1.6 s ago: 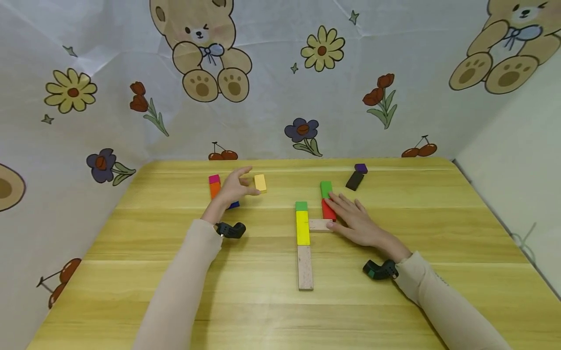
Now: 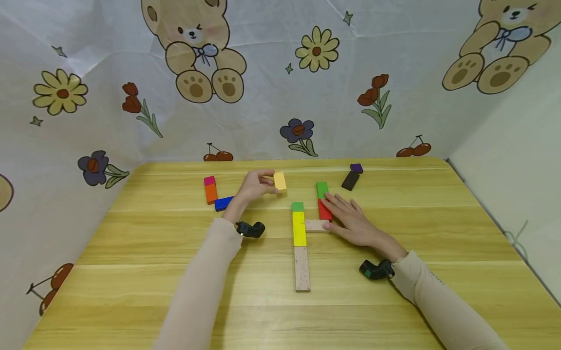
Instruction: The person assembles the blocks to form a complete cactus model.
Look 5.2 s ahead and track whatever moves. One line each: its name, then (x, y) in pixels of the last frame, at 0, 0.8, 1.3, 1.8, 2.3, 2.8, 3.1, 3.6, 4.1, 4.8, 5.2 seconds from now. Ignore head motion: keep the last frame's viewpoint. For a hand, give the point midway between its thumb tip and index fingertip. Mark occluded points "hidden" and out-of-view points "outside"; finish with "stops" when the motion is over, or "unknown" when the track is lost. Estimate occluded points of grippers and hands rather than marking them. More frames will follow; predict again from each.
pale yellow block: (280, 182) (296, 191) stops
left hand: (280, 181) (297, 190) (298, 192) (298, 192) (298, 193) (298, 193) (300, 208) (305, 239) (306, 242) stops

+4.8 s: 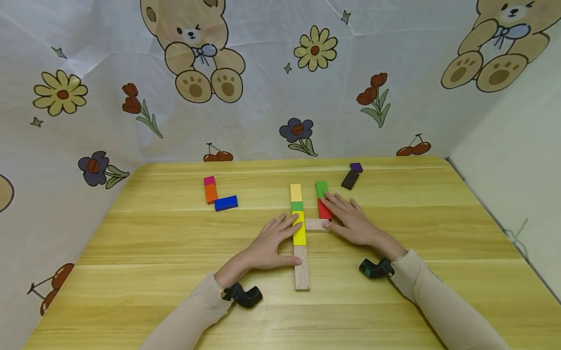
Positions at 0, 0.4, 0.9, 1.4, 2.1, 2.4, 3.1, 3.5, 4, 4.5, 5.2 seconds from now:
dark brown block: (350, 180) (350, 180) (350, 180) (350, 179) (350, 179) (349, 179) (349, 178) (333, 160) (300, 162) (294, 169) (295, 177)
right hand: (326, 212) (333, 200) (357, 174) (358, 177) (358, 178) (357, 179) (356, 177) (339, 160) (307, 160) (300, 168) (300, 174)

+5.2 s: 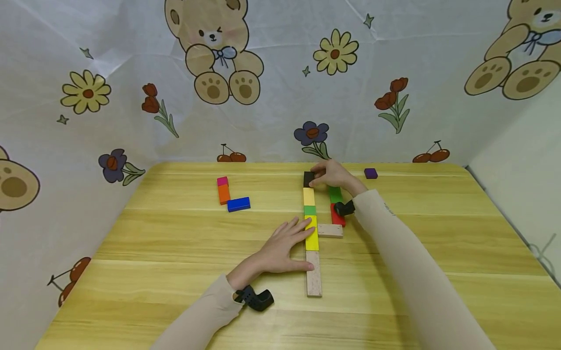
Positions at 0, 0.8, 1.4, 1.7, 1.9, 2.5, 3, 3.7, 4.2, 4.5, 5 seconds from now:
right hand: (314, 177) (314, 179) (314, 175) (319, 170) (340, 163) (376, 162) (380, 167) stops

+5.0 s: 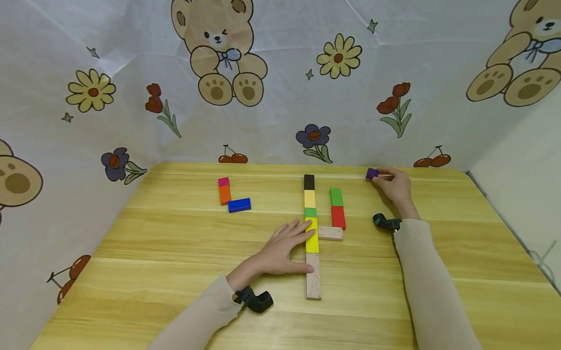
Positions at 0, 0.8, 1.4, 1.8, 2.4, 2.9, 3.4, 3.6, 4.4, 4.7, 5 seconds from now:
small purple block: (372, 174) (342, 149) (317, 159) (311, 162) (310, 168) stops
right hand: (381, 173) (350, 150) (323, 157) (318, 162) (317, 167) (316, 169) (315, 170) (316, 171) (316, 170) (324, 164) (336, 161)

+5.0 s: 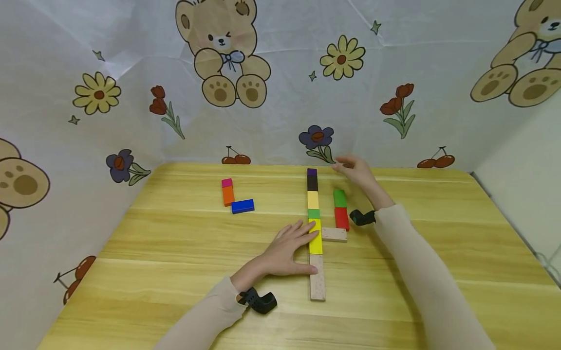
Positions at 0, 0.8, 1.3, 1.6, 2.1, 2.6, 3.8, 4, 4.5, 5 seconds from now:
blue block: (243, 206) (243, 206) (243, 206) (243, 206) (243, 206) (243, 206) (243, 206) (243, 206) (243, 206) (255, 202)
right hand: (339, 162) (347, 209) (343, 219) unknown

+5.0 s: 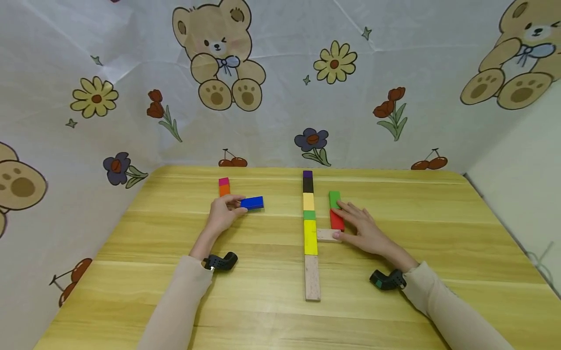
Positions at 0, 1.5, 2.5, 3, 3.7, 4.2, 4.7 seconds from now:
blue block: (252, 203) (291, 203) stops
left hand: (249, 204) (289, 203) (289, 199) (238, 171) (227, 188) (230, 192) (230, 194)

